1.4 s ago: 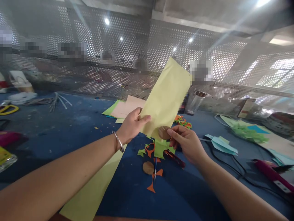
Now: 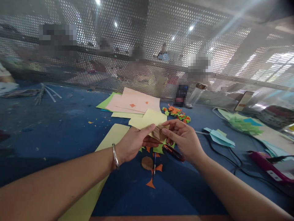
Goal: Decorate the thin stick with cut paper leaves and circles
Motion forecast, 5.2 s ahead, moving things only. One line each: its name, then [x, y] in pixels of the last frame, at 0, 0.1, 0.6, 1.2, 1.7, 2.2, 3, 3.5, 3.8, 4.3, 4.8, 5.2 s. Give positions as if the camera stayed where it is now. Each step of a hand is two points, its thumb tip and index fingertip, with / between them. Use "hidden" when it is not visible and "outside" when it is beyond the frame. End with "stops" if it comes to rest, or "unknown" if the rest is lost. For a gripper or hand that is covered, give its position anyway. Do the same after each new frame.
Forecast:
pale yellow paper sheet: [149, 120] [148, 120] [149, 119] [149, 120] [149, 119] [149, 119] [135, 116] [139, 114] [137, 115] [137, 112] [137, 109] [142, 110]
brown cardboard disc: [159, 133] [160, 132] [158, 132] [157, 131] [156, 131] [155, 131] [145, 122] [148, 124] [147, 124] [149, 121] [149, 120] [154, 124]
small dark red scissors: [174, 153] [174, 153] [174, 153] [174, 153] [174, 153] [174, 153] [174, 153] [168, 148] [167, 146] [175, 141] [171, 127] [169, 130]
left hand: [159, 126]/[164, 128] [163, 132]/[165, 129] [161, 133]/[160, 133] [160, 132]/[161, 133] [158, 132]/[158, 135] [158, 131]/[159, 133] [149, 123]/[149, 124] [151, 124]/[152, 126] [150, 124]/[151, 126] [151, 122]/[151, 128] [152, 120]/[153, 124] [156, 125]/[158, 124]
right hand: [163, 130]/[163, 126] [163, 130]/[163, 126] [164, 130]/[162, 126] [162, 135]/[159, 125] [162, 134]/[158, 124] [163, 133]/[158, 123] [167, 143]/[170, 145] [171, 151]/[173, 149] [173, 149]/[175, 150] [175, 137]/[177, 143] [168, 128]/[171, 136] [171, 122]/[168, 137]

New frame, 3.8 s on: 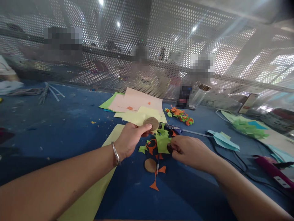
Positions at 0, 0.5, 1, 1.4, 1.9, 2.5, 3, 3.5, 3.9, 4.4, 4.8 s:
pale yellow paper sheet: [142, 116] [142, 113] [142, 110] [147, 111] [149, 114] [150, 114] [149, 116] [150, 112] [151, 112] [153, 111] [155, 110]
brown cardboard disc: [151, 125] [154, 122] [154, 121] [159, 125] [161, 129] [163, 129] [160, 131] [157, 130] stops
small dark red scissors: [171, 148] [180, 143] [176, 129] [176, 130] [176, 128] [177, 128] [173, 132] [174, 129] stops
left hand: [155, 126]/[155, 127] [156, 124]/[156, 130] [157, 122]/[158, 126] [161, 126]/[164, 126] [164, 129]/[166, 129] [164, 131]/[167, 126] [162, 133]/[167, 127] [162, 130]/[164, 128] [163, 130]/[166, 126] [163, 131]/[166, 126] [162, 131]/[166, 129]
right hand: [177, 151]/[179, 153] [179, 140]/[181, 145] [173, 130]/[175, 138] [177, 124]/[173, 139] [176, 125]/[172, 141] [175, 124]/[175, 142] [172, 128]/[175, 143] stops

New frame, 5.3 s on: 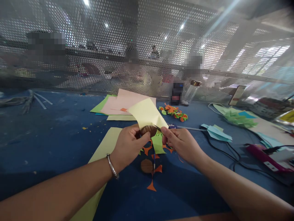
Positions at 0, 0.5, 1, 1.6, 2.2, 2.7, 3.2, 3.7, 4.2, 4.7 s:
pale yellow paper sheet: [147, 113] [150, 114] [152, 115] [155, 114] [161, 114] [168, 118] [168, 119] [168, 121] stops
brown cardboard disc: [149, 131] [151, 134] [152, 135] [153, 135] [154, 135] [151, 135] [152, 136] [151, 135] stops
left hand: [152, 133]/[156, 132] [156, 136]/[159, 133] [156, 137]/[160, 133] [157, 138]/[162, 134] [156, 138]/[159, 134] [156, 136]/[158, 135] [157, 137]/[159, 135] [156, 138]/[156, 134] [156, 137]/[159, 131] [155, 137]/[156, 135]
right hand: [162, 128]/[165, 145] [161, 129]/[165, 145] [161, 130]/[167, 146] [162, 131]/[169, 146] [163, 130]/[170, 145] stops

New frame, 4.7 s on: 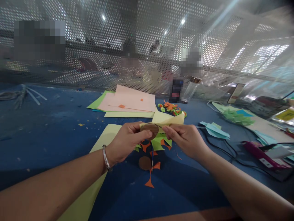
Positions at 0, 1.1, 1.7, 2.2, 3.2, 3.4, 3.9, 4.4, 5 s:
small dark red scissors: [163, 128] [161, 130] [161, 130] [162, 130] [171, 127] [166, 126] [161, 128] stops
left hand: [154, 133]/[155, 132] [155, 138]/[157, 137] [154, 137]/[156, 137] [155, 138]/[160, 136] [159, 133]/[159, 134] [158, 131]/[158, 133] [154, 129]/[157, 130] [155, 130]/[159, 131] [156, 132]/[158, 133]
right hand: [163, 128]/[170, 142] [161, 130]/[171, 142] [162, 131]/[169, 143] [161, 131]/[168, 143] [159, 132]/[164, 134] [162, 130]/[164, 138] [162, 129]/[165, 140] [163, 129]/[164, 141] [162, 130]/[170, 142]

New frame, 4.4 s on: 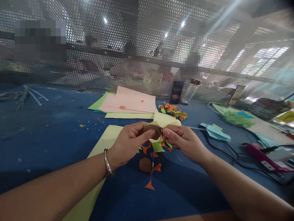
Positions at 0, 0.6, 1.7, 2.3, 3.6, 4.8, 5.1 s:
pale yellow paper sheet: [167, 120] [167, 120] [168, 121] [169, 121] [168, 122] [169, 129] [168, 132]
brown cardboard disc: [153, 131] [153, 133] [153, 135] [153, 136] [152, 139] [140, 150] [139, 150]
left hand: [156, 132]/[160, 132] [157, 134]/[159, 135] [158, 136]/[161, 137] [160, 138]/[161, 142] [159, 143]/[159, 148] [155, 134]/[155, 135] [156, 140]/[156, 129]
right hand: [165, 131]/[165, 143] [163, 132]/[171, 144] [164, 133]/[173, 144] [164, 135]/[174, 146] [164, 137]/[175, 147] [168, 132]/[173, 141] [169, 132]/[172, 140]

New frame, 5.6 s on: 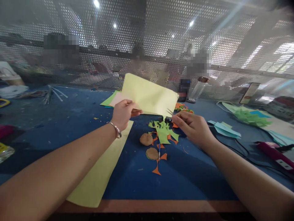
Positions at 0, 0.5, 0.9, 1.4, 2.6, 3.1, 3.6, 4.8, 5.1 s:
pale yellow paper sheet: [149, 96] [134, 102] [139, 109] stops
brown cardboard disc: [146, 139] [146, 139] [146, 139] [146, 139] [141, 123] stops
brown cardboard disc: [152, 153] [152, 153] [152, 153] [152, 153] [152, 153] [151, 151] [143, 124] stops
small dark red scissors: [173, 115] [171, 133] [174, 134] [176, 135] [178, 134] [177, 134] [178, 134] [173, 128] [170, 130]
pale yellow paper circle: hidden hidden hidden hidden [143, 137] [143, 137] [143, 137] [147, 138] [152, 134]
left hand: [137, 103]/[134, 104] [130, 102]/[126, 102] [133, 102]/[129, 104] [151, 139]/[146, 134] [147, 129]/[148, 121] [153, 155]/[156, 147] [150, 129]/[150, 125] [154, 143]/[154, 143] [153, 151]/[154, 150]
right hand: [172, 118]/[175, 125] [167, 135]/[178, 141] [169, 135]/[180, 141] [171, 136]/[183, 142] [171, 135]/[183, 141] [171, 135]/[183, 142] [171, 135]/[184, 142] [165, 130]/[177, 136] [165, 132]/[174, 136]

